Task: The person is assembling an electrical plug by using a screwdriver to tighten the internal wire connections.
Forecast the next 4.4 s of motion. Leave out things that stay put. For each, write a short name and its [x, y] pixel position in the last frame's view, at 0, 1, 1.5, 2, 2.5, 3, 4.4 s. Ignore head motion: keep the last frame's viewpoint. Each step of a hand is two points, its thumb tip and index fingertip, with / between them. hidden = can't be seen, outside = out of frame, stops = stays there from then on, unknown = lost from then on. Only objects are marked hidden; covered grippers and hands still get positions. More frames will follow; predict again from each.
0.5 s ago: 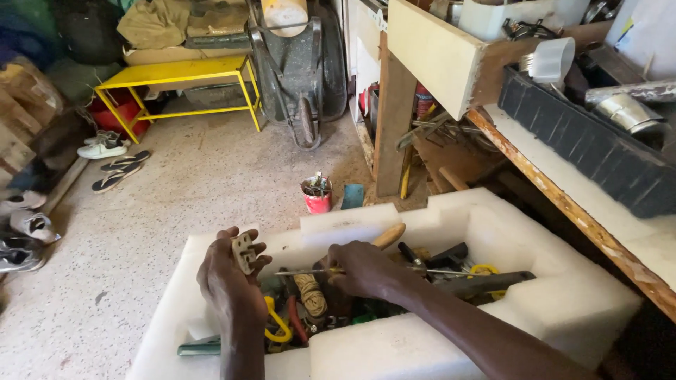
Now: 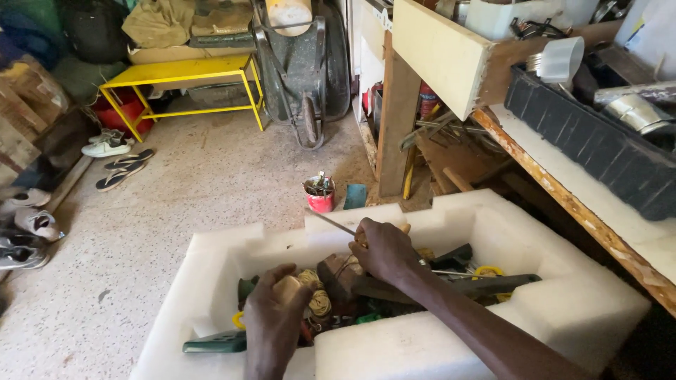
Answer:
long flat screwdriver: [346, 231] [349, 273] [357, 257] [391, 236] [386, 239] [379, 247] [415, 236]
beige electrical plug: [286, 289] [302, 316] [309, 328] hidden hidden hidden hidden
short black bar-shaped tool: [452, 256] [452, 256] [452, 256] [452, 256] [451, 244] [450, 231] hidden
left hand: [310, 288]/[293, 269] [312, 318]/[307, 300] [342, 264]/[339, 255] [418, 240]/[418, 233] [446, 250]/[449, 253] [424, 250]/[434, 244] [396, 274]/[398, 255]
right hand: [355, 247]/[364, 238] [359, 295]/[367, 291] [363, 280]/[369, 280] [387, 246]/[395, 254] [388, 249]/[397, 258] [383, 261]/[389, 262] [395, 243]/[396, 246]

